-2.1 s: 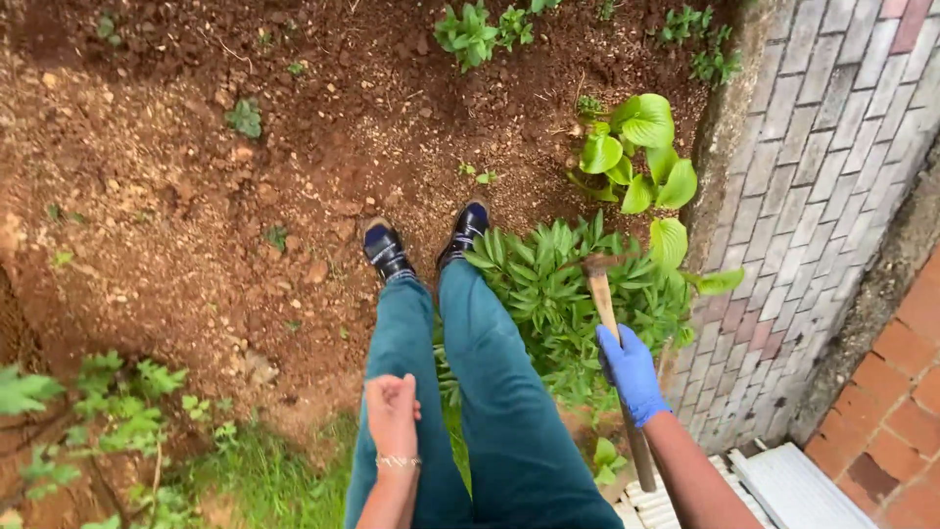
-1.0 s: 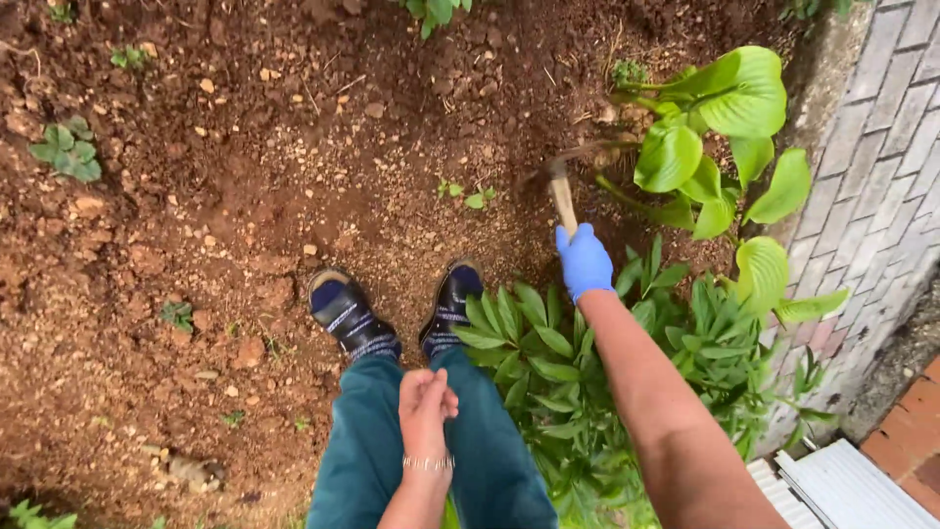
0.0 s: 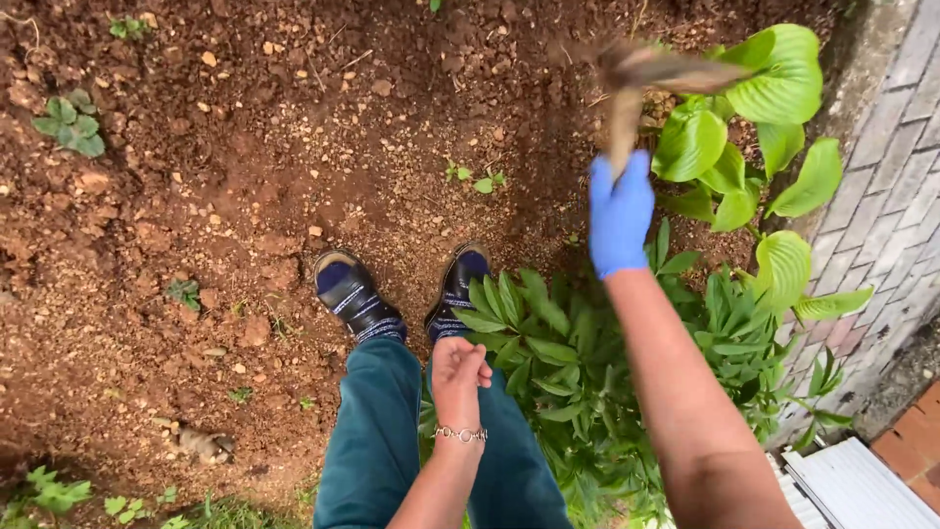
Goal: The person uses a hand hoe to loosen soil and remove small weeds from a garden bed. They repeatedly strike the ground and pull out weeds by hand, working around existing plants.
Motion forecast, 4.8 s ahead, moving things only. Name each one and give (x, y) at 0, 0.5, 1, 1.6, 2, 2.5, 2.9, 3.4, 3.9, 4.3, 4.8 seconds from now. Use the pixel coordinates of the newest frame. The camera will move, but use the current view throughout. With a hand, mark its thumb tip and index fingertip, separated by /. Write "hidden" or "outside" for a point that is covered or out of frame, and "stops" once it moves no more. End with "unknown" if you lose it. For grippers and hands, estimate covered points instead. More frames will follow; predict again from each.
wooden-handled hand hoe: (623, 132) (589, 149) (572, 166) (581, 174) (556, 139) (565, 116) (560, 114) (560, 116) (529, 194) (503, 182) (576, 213)
small green weed sprigs: (479, 179) (479, 179) (479, 179) (479, 179) (479, 179) (490, 194) (453, 217) (458, 186) (449, 403) (452, 381) (454, 374)
left hand: (478, 350)/(470, 353) (480, 355)/(472, 353) (466, 350)/(458, 351) (471, 346)/(466, 347) (465, 275)/(465, 276) (491, 178)/(495, 184) (449, 203)/(456, 201) (451, 176)/(459, 180) (444, 371)/(457, 374) (446, 356)/(462, 358) (451, 349)/(468, 350)
right hand: (596, 161)/(605, 175) (577, 178)/(585, 189) (583, 196)/(602, 196) (582, 202)/(603, 211) (553, 168)/(568, 180) (560, 138)/(580, 150) (559, 136)/(578, 148) (559, 137)/(578, 150) (528, 198)/(546, 211) (517, 177)/(519, 175) (575, 215)/(593, 216)

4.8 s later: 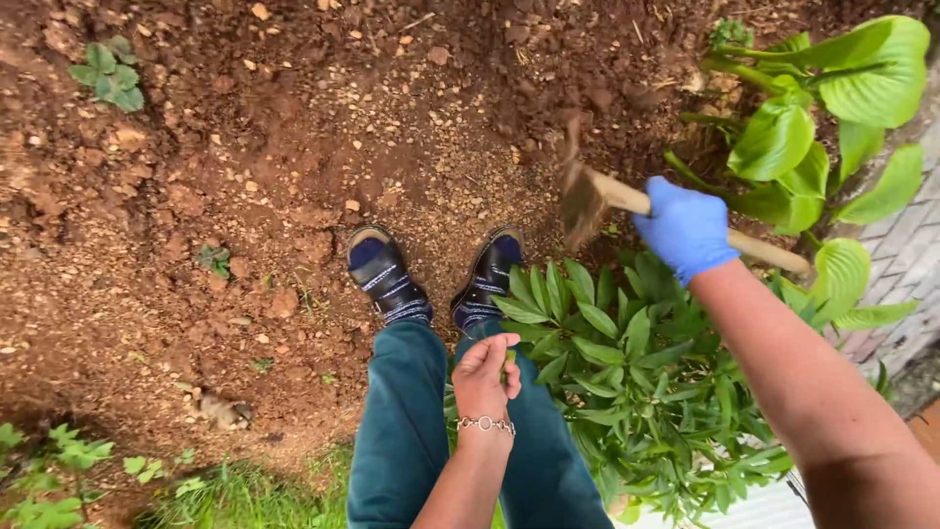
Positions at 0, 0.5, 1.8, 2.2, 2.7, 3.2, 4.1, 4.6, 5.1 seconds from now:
wooden-handled hand hoe: (634, 201) (575, 198) (646, 225) (581, 181) (618, 145) (588, 136) (605, 158) (558, 163) (530, 163)
small green weed sprigs: (507, 363) (484, 360) (479, 356) (469, 358) (474, 358) (491, 352) (477, 359) (477, 354) (434, 375)
left hand: (497, 336)/(513, 337) (475, 337)/(490, 336) (466, 334)/(480, 329) (456, 331)/(471, 327) (464, 334)/(481, 330) (485, 330)/(499, 333) (471, 337)/(487, 336) (469, 331)/(486, 329) (421, 352)/(437, 349)
right hand: (633, 204)/(653, 206) (593, 204)/(596, 201) (649, 200)/(652, 205) (598, 204)/(610, 205) (620, 181)/(626, 186) (582, 168)/(599, 179) (583, 174)/(593, 187) (569, 178)/(585, 187) (542, 179)/(557, 176)

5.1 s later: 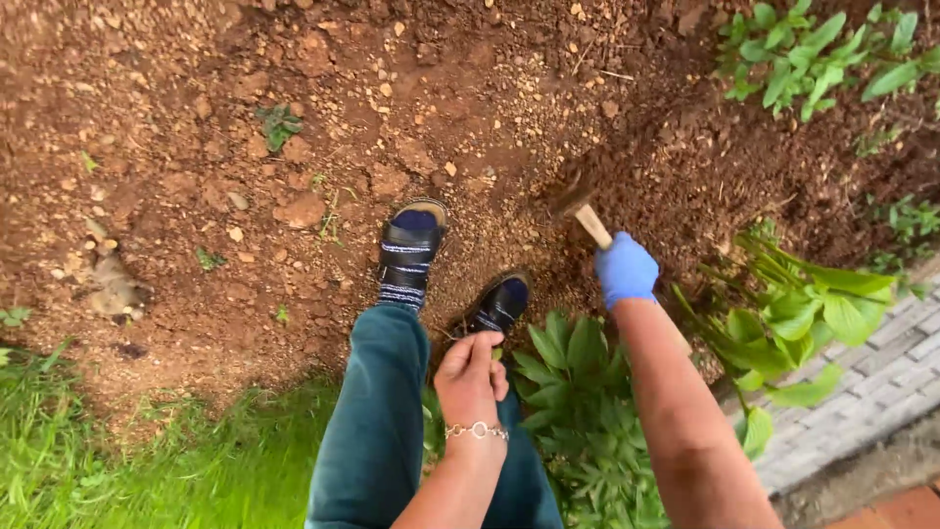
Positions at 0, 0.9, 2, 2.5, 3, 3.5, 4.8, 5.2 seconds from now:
wooden-handled hand hoe: (595, 228) (601, 229) (619, 321) (642, 410) (684, 206) (620, 140) (678, 199) (585, 164)
small green weed sprigs: (495, 354) (547, 350) outside outside (423, 427) (467, 394) (480, 381) (470, 381)
left hand: (477, 328)/(493, 332) (534, 332)/(547, 334) outside outside (417, 406)/(431, 407) (461, 375)/(475, 379) (476, 363)/(489, 365) (466, 360)/(480, 363)
right hand: (598, 245)/(607, 250) (596, 259)/(604, 272) (615, 396)/(630, 414) (618, 504)/outside (670, 286)/(673, 312) (613, 191)/(622, 207) (644, 253)/(650, 256) (578, 203)/(596, 218)

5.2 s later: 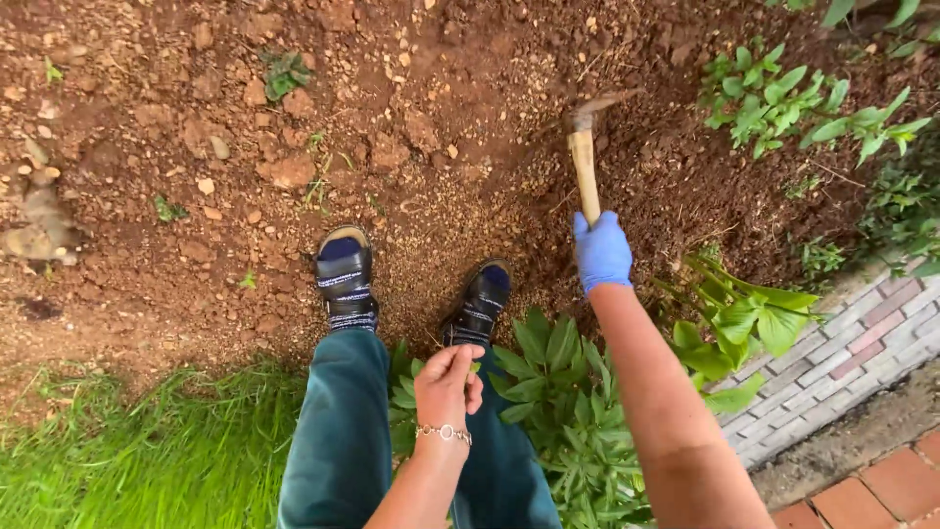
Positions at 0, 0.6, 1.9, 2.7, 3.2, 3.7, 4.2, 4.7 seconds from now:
wooden-handled hand hoe: (586, 179) (630, 251) (856, 134) (675, 143) (650, 168) (663, 168) (778, 215) (595, 135)
small green weed sprigs: (472, 370) (480, 366) (484, 373) (486, 355) (492, 359) (492, 362) (485, 352) (480, 351)
left hand: (469, 349)/(482, 353) (474, 349)/(488, 353) (483, 349)/(495, 354) (482, 332)/(495, 336) (490, 334)/(501, 338) (489, 337)/(501, 342) (484, 332)/(498, 336) (478, 333)/(492, 336)
right hand: (577, 214)/(590, 230) (613, 287)/(621, 303) (758, 130)/(753, 143) (651, 177)/(657, 192) (637, 201)/(642, 213) (629, 203)/(633, 219) (663, 193)/(649, 207) (591, 193)/(604, 208)

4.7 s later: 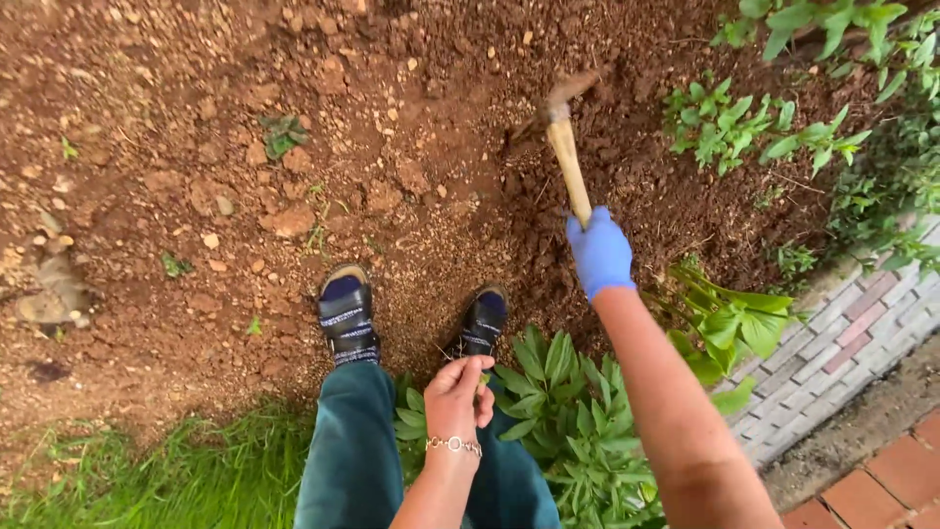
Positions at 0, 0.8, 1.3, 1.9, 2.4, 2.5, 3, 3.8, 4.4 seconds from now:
wooden-handled hand hoe: (570, 170) (592, 250) (583, 273) (563, 218) (580, 130) (556, 125) (586, 197) (553, 209) (550, 230)
right hand: (571, 223)/(585, 235) (570, 278)/(579, 295) (559, 297)/(569, 315) (558, 251)/(569, 265) (581, 161)/(585, 178) (543, 168)/(556, 180) (575, 244)/(587, 258) (530, 242)/(539, 244) (524, 261)/(528, 268)

